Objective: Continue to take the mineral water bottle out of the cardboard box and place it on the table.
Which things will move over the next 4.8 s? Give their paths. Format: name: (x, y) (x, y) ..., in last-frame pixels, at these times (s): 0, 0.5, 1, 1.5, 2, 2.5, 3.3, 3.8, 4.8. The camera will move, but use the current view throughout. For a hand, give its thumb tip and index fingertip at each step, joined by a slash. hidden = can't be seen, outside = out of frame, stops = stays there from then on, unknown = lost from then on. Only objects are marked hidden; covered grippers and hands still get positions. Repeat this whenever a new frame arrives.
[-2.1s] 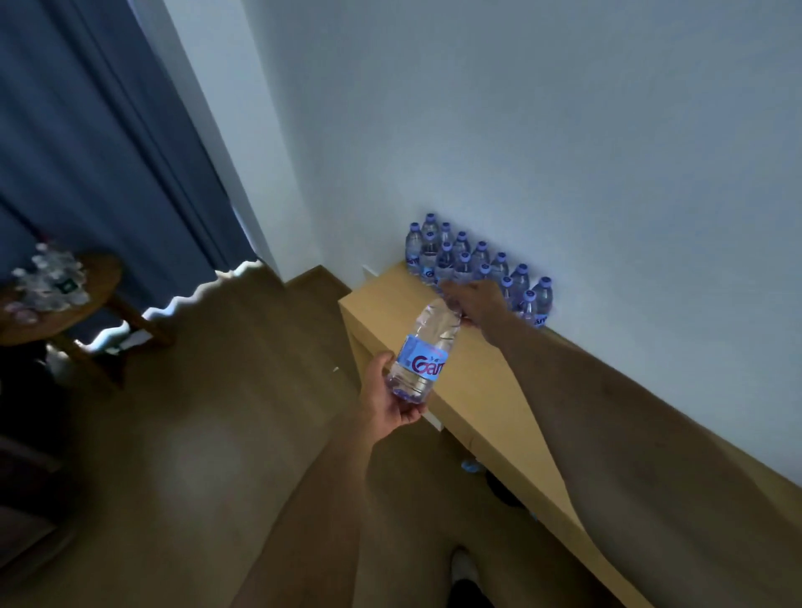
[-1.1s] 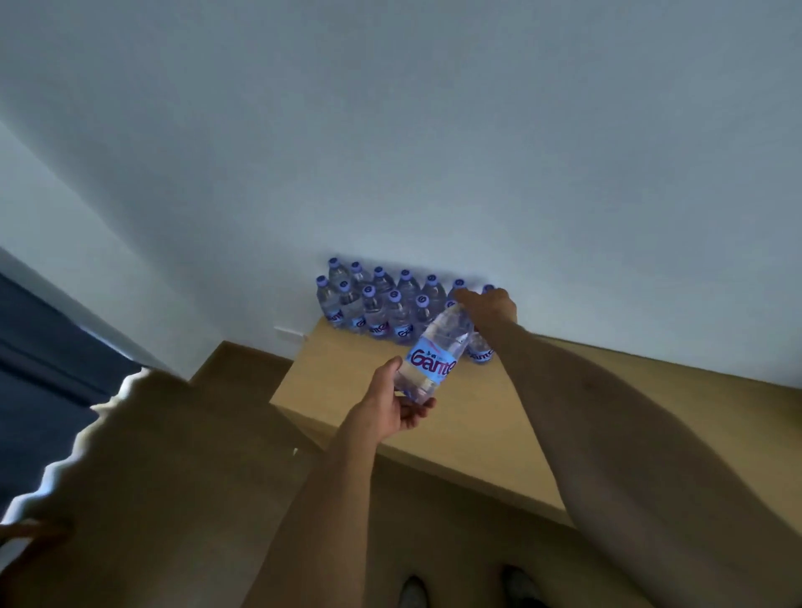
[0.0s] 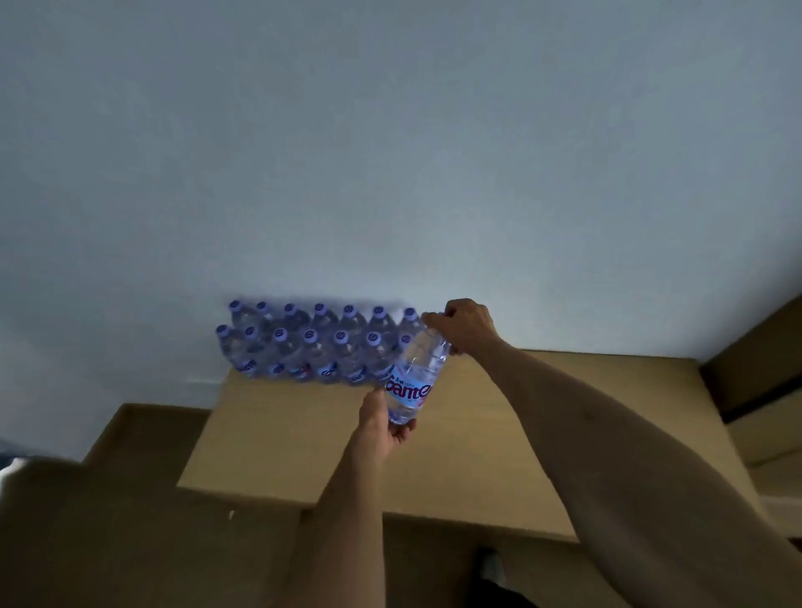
clear water bottle with blue cap and label: (417, 369) (526, 347) (473, 355) (447, 344) (448, 343) (480, 335) (459, 339) (459, 339) hidden
left hand: (391, 387)/(411, 404) (506, 362)/(522, 376) (458, 374)/(467, 384) (434, 385)/(438, 391) (438, 379)/(442, 382) (443, 377)/(446, 381) (449, 371)/(454, 378) (565, 391)/(558, 405) outside
right hand: (425, 318)/(443, 333) (559, 297)/(565, 306) (482, 315)/(491, 318) (449, 327)/(453, 326) (446, 330)/(451, 324) (486, 320)/(491, 320) (487, 339)/(492, 336) (635, 388)/(635, 384) outside

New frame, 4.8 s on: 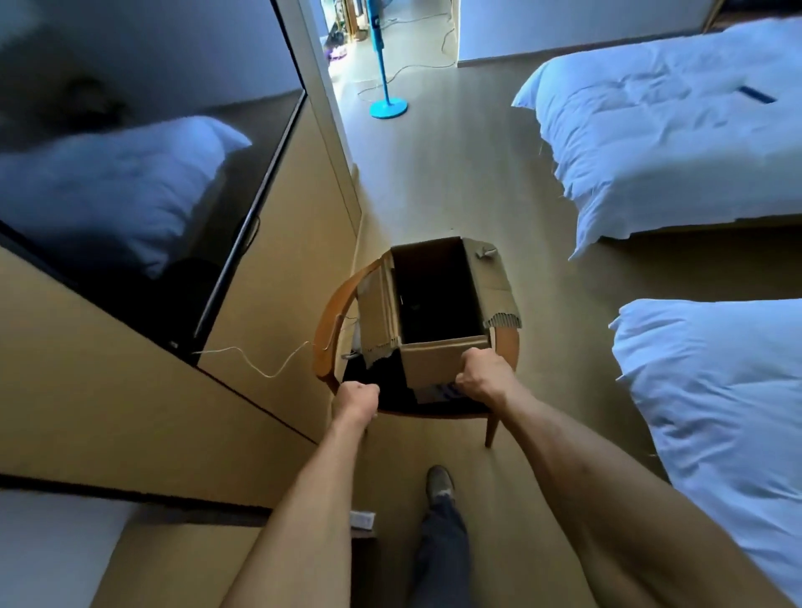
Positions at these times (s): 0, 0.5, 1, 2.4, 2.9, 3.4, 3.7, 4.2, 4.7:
clear water bottle with blue cap and label: hidden hidden hidden hidden hidden (428, 274) (391, 258) (255, 278) (121, 508)
left hand: (371, 388)/(375, 395) (384, 307)/(386, 309) (374, 306)/(371, 316) (375, 301)/(383, 308) (383, 296)/(390, 308) (368, 303)/(370, 309) (338, 277)/(353, 294) (251, 323)/(278, 313) (122, 563)/(204, 503)
right hand: (462, 375)/(463, 376) (441, 300)/(438, 303) (421, 314)/(421, 308) (418, 317)/(419, 321) (429, 313)/(430, 317) (414, 253)/(424, 253) (374, 225)/(380, 229) (214, 214)/(232, 221) (4, 452)/(5, 464)

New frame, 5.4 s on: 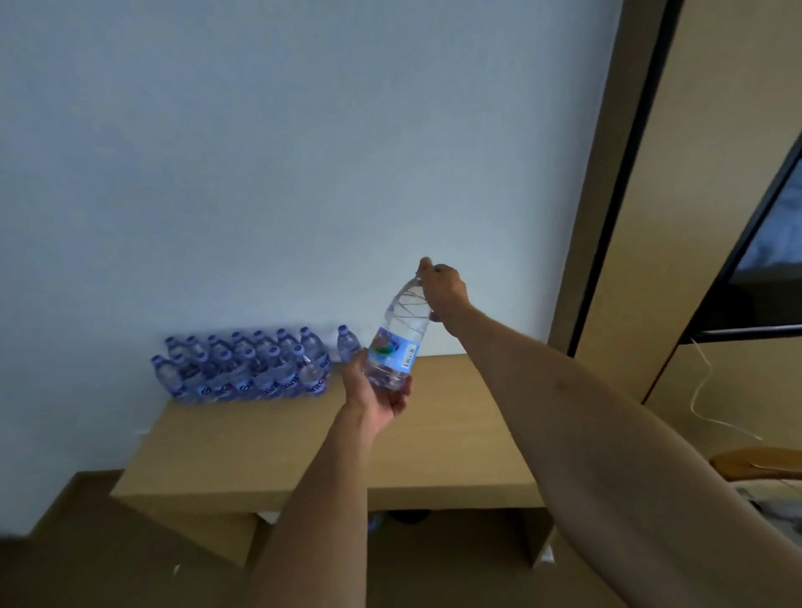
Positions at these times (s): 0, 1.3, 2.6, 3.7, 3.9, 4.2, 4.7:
clear water bottle with blue cap and label: (400, 335) (222, 339) (133, 329) (147, 327) (172, 333) (235, 331) (297, 329)
left hand: (369, 351)/(404, 364) (224, 363)/(259, 362) (186, 343)/(219, 355) (195, 356)/(222, 362) (222, 368)/(241, 368) (272, 383)/(279, 389) (294, 355)/(293, 355)
right hand: (423, 259)/(418, 282) (240, 277)/(240, 288) (191, 281)/(197, 290) (210, 285)/(222, 285) (238, 301)/(238, 303) (289, 324)/(293, 317) (323, 343)/(324, 340)

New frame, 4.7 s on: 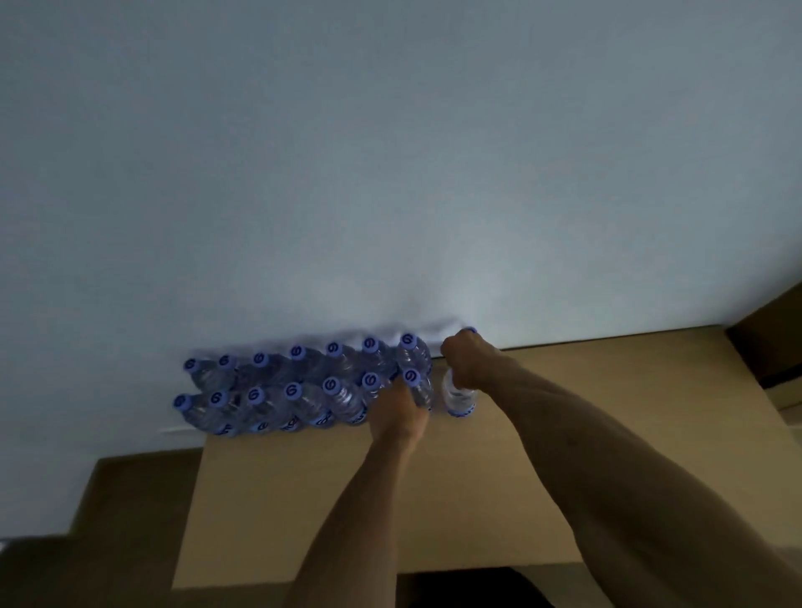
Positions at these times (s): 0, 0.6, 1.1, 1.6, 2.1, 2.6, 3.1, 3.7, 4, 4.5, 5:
clear water bottle with blue cap and label: (467, 338) (456, 357) (462, 353) (468, 348) (446, 353) stops
clear water bottle with blue cap and label: (459, 390) (440, 370) (440, 370) (440, 370) (440, 370) (446, 392) stops
left hand: (417, 396)/(413, 394) (419, 377)/(408, 364) (425, 371)/(404, 366) (464, 379)/(461, 371) (432, 351)/(426, 361) (419, 383)/(414, 366) (415, 384)/(405, 357) (413, 393)/(414, 359) (416, 382)/(415, 362) (425, 384)/(424, 323) (419, 393)/(415, 331)
right hand: (456, 370)/(454, 362) (435, 362)/(446, 350) (463, 336)/(460, 326) (464, 341)/(465, 331) (446, 336)/(444, 330) (440, 397)/(462, 382) (449, 377)/(463, 377) (467, 327)/(447, 353) (451, 326)/(447, 346) (438, 318)/(440, 322) (425, 332)/(432, 324)

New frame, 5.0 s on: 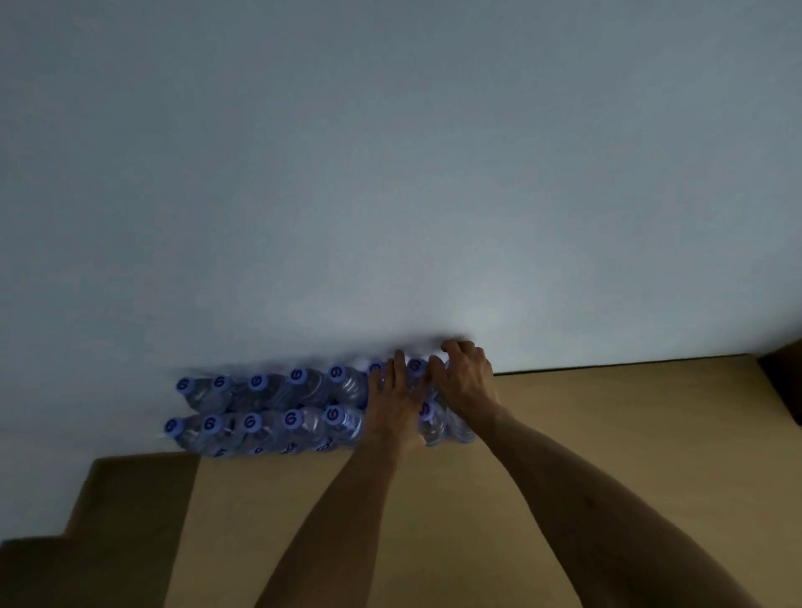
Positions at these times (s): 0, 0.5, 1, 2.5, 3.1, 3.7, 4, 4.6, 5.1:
left hand: (429, 425)/(425, 357) (364, 405)/(352, 357) (360, 424)/(347, 374) (297, 395)/(294, 372) (347, 372)/(343, 364) (324, 412)/(310, 374) (320, 433)/(308, 375) (215, 395)/(180, 379) (198, 393)/(204, 379)
right hand: (437, 359)/(444, 350) (469, 350)/(466, 358) (467, 362)/(450, 390) (392, 382)/(396, 370) (406, 373)/(414, 359) (322, 378)/(331, 367) (312, 390)/(324, 377) (223, 403)/(237, 376) (219, 413)/(227, 379)

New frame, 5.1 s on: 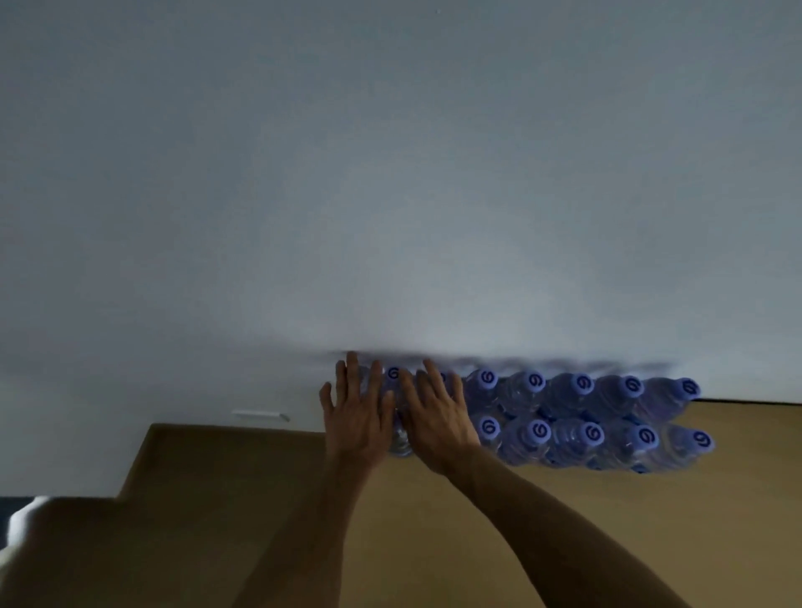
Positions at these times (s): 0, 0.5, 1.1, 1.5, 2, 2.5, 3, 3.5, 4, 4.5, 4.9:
left hand: (386, 387)/(374, 369) (371, 384)/(346, 355) (382, 406)/(361, 370) (380, 397)/(365, 370) (484, 404)/(468, 373) (502, 402)/(484, 366) (546, 413)/(528, 371) (572, 419)/(541, 370) (569, 414)/(536, 374) (601, 399)/(570, 367) (532, 375)/(513, 358)
right hand: (404, 412)/(406, 374) (379, 403)/(390, 362) (388, 399)/(396, 375) (408, 393)/(413, 379) (483, 410)/(488, 365) (525, 388)/(522, 377) (559, 386)/(559, 388) (629, 373)/(627, 382) (726, 386)/(688, 397) (712, 382)/(664, 387) (707, 360)/(705, 369)

